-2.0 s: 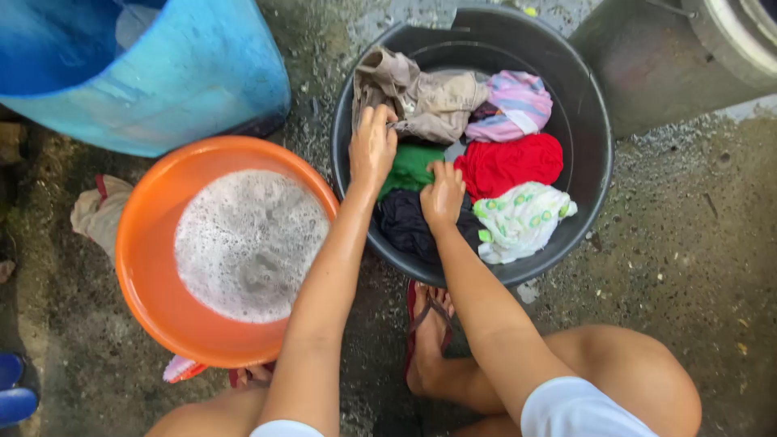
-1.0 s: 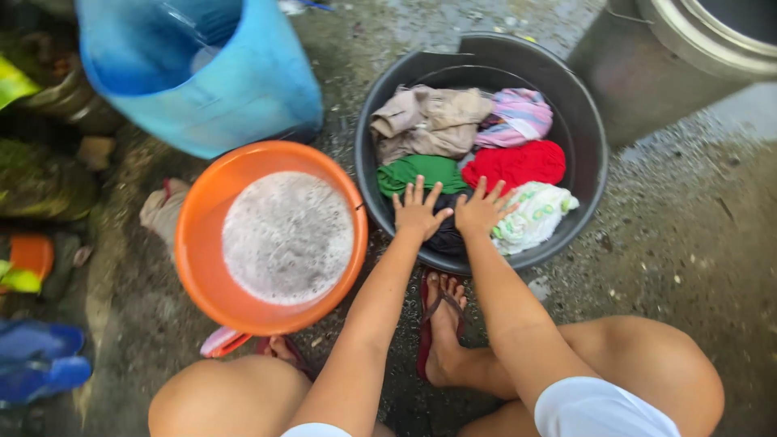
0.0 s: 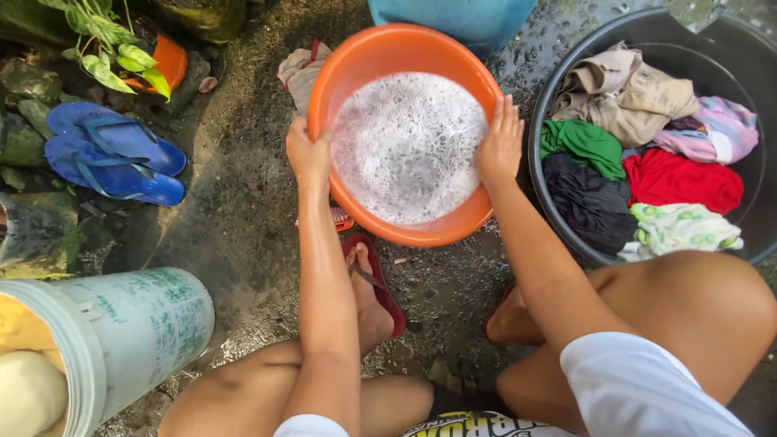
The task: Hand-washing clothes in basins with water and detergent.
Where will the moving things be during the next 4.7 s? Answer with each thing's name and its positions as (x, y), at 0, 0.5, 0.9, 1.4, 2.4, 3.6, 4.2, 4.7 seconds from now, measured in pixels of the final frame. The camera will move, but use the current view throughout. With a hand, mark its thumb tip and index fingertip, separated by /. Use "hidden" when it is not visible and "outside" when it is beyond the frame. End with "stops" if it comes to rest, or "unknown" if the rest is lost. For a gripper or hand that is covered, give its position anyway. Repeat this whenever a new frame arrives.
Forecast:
orange plastic basin: (407, 136) (411, 111) (415, 64) (405, 119) (436, 69) (414, 140) (410, 131) (401, 128)
translucent white water scoop: outside outside outside outside outside outside (334, 216) (221, 201)
left hand: (332, 132)/(320, 123) (390, 123)/(382, 107) (385, 139)/(393, 123) (323, 141)/(308, 115) outside outside (328, 233)/(350, 211) (218, 258)/(243, 224)
right hand: (491, 139)/(502, 99) (449, 173)/(454, 164) (420, 126)/(422, 115) outside outside (449, 48)/(444, 39) (395, 83)/(391, 91) (352, 183)/(332, 142)

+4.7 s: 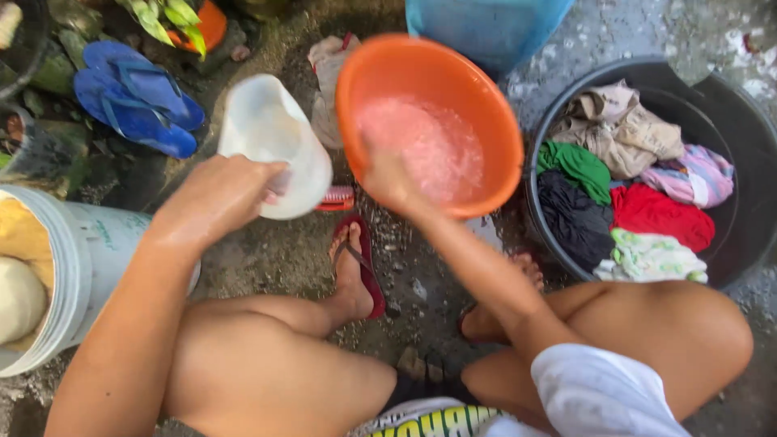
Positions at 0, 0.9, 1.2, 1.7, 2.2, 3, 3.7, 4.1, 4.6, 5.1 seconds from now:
blue plastic water container: (488, 30) (488, 30) (488, 30) (488, 30) (488, 30) outside outside (484, 48) (496, 100) (479, 127)
translucent white water scoop: (274, 143) (291, 159) (348, 211) (386, 240) (596, 108) (608, 193) stops
left hand: (255, 194)/(282, 172) (289, 198)/(293, 197) (348, 223)/(353, 212) (425, 165)/(428, 159) (577, 167)/(578, 165) outside (419, 50)/(406, 24) (401, 116)/(397, 102) (398, 146)/(402, 128) (385, 134)/(380, 109)
right hand: (374, 167)/(365, 127) (374, 216)/(356, 176) (399, 216)/(386, 194) (417, 215)/(401, 216) (431, 149)/(419, 149) outside (490, 75)/(514, 77) (464, 130)/(472, 117) (488, 153)/(481, 150) (471, 151)/(472, 147)

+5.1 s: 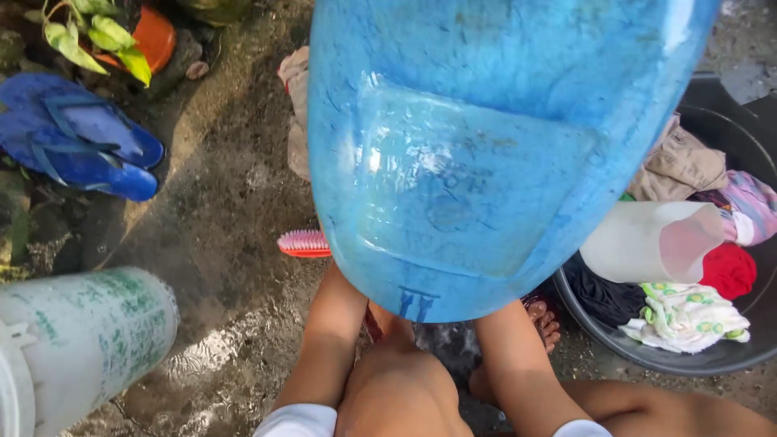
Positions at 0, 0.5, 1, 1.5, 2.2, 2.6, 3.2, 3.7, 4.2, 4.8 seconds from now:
orange plastic basin: (444, 218) (444, 218) (444, 218) (444, 218) (440, 176) (434, 175) (441, 163) (437, 158) (441, 160) (442, 148)
blue plastic water container: (492, 146) (464, 68) (490, 10) (487, 23) (484, 42) stops
translucent white water scoop: (652, 243) (652, 243) (652, 243) (643, 201) hidden hidden hidden hidden hidden hidden
black garment: (601, 295) (601, 295) (601, 295) (601, 295) (601, 295) (601, 295) (601, 295) (601, 295) (600, 241) (503, 155)
left hand: (382, 180)/(372, 146) (388, 152)/(364, 109) outside unknown
right hand: (485, 185)/(485, 173) (472, 171)/(483, 155) (575, 84)/(599, 55) (622, 222)/(655, 200) unknown

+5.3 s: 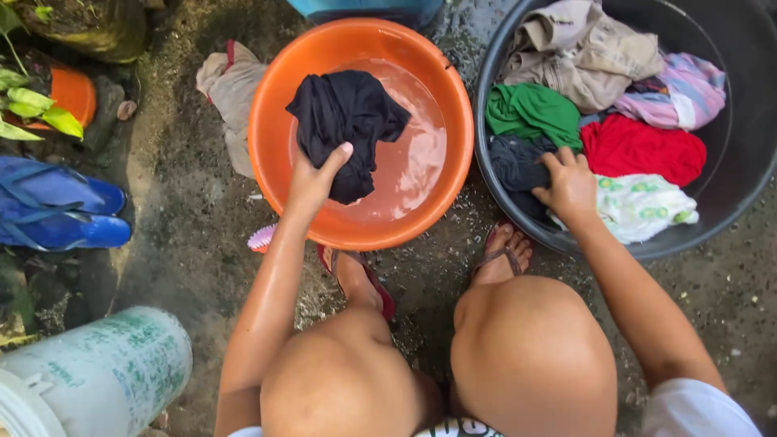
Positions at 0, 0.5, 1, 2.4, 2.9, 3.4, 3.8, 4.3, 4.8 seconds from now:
black garment: (346, 125) (317, 187) (305, 99) stops
dark gray garment: (522, 164) (360, 113) (368, 129) (324, 122) stops
dark green garment: (534, 113) (534, 113) (517, 117) (387, 157) stops
red garment: (641, 149) (641, 149) (641, 149) (641, 149) (667, 153) (650, 147) (514, 56) (387, 78) (387, 78)
white cloth with green print: (640, 206) (640, 206) (640, 206) (640, 206) (644, 203) (644, 194) (565, 135) (437, 88) (407, 177)
left hand: (344, 149)/(325, 124) (396, 188)/(377, 135) (367, 181)/(350, 122) (472, 185)/(493, 126) (649, 180)/(656, 124) (626, 163)/(618, 163) (486, 61)/(484, 74) (403, 84)/(408, 75) (397, 197)/(397, 164)
right hand: (539, 196)/(543, 161) (436, 140)/(438, 78) (524, 154)/(544, 108) (513, 168)/(526, 125) (595, 212)/(678, 180) (638, 186)/(684, 171) (551, 137)/(588, 80) (436, 108)/(476, 53) (590, 192)/(634, 160)

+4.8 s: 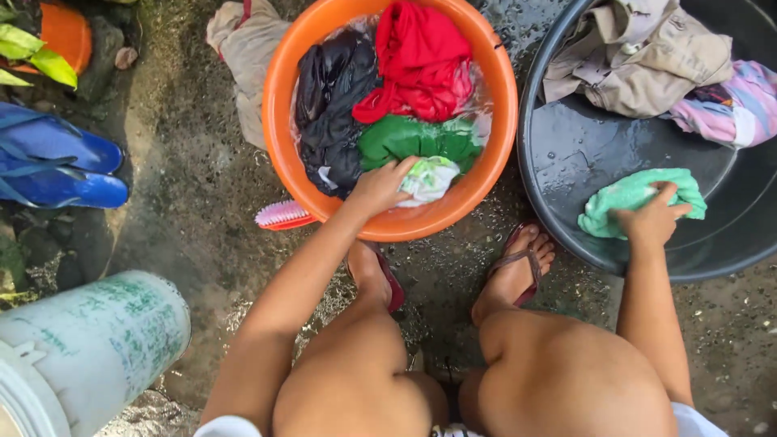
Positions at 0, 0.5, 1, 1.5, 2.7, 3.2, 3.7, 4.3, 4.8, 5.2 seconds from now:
white cloth with green print: (426, 180) (502, 166) (507, 177) (363, 174) (337, 149) stops
mint green star-print cloth: (640, 200) (635, 213) (592, 176) (391, 177) (374, 156) stops
pink and lilac striped clothes bundle: (728, 104) (728, 104) (728, 104) (728, 104) (687, 121) (601, 199) (455, 136) (447, 150) (446, 138) (406, 153)
left hand: (412, 198)/(415, 162) (522, 167)/(515, 140) (510, 169)/(503, 158) (358, 157)/(354, 138) (611, 194)/(664, 154) (590, 209)/(629, 153) (451, 142)/(430, 93) (430, 170)/(435, 132) (405, 118)/(397, 121) (328, 144)/(363, 120)
right hand: (611, 213)/(663, 187) (608, 213)/(657, 208) (551, 208)/(597, 192) (397, 205)/(409, 160) (681, 148)/(733, 133) (619, 223)/(647, 176) (467, 103)/(467, 62) (436, 125)/(439, 126) (430, 149)/(426, 111) (451, 142)/(493, 93)

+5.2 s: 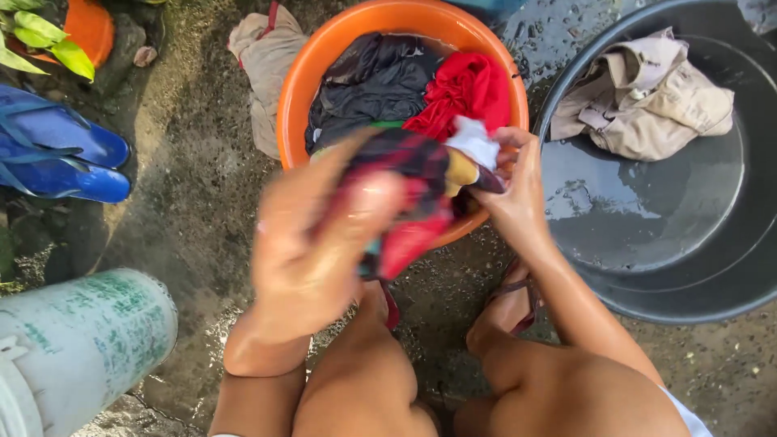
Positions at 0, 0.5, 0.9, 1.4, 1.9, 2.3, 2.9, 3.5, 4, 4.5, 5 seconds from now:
pink and lilac striped clothes bundle: (427, 180) (423, 186) (410, 185) (410, 189) (426, 193) (414, 173) (410, 162) (440, 91) (399, 120) (407, 176) (433, 172)
left hand: (394, 179)/(416, 153) (421, 178)/(414, 149) (421, 191)/(418, 166) (422, 217)/(408, 195) (417, 198)/(396, 197) (411, 187)/(402, 180) (433, 148)/(424, 120) (297, 137)/(316, 113) (385, 127)/(356, 106) (383, 145)/(411, 144) (410, 137)/(433, 141)
right hand: (468, 172)/(515, 131) (432, 194)/(437, 185) (433, 187)/(442, 179) (429, 179)/(444, 148) (451, 160)/(456, 151) (432, 170)/(439, 155) (450, 176)/(477, 93) (487, 92)/(477, 66) (447, 172)/(421, 136) (409, 163)/(412, 140) (444, 173)/(447, 144)

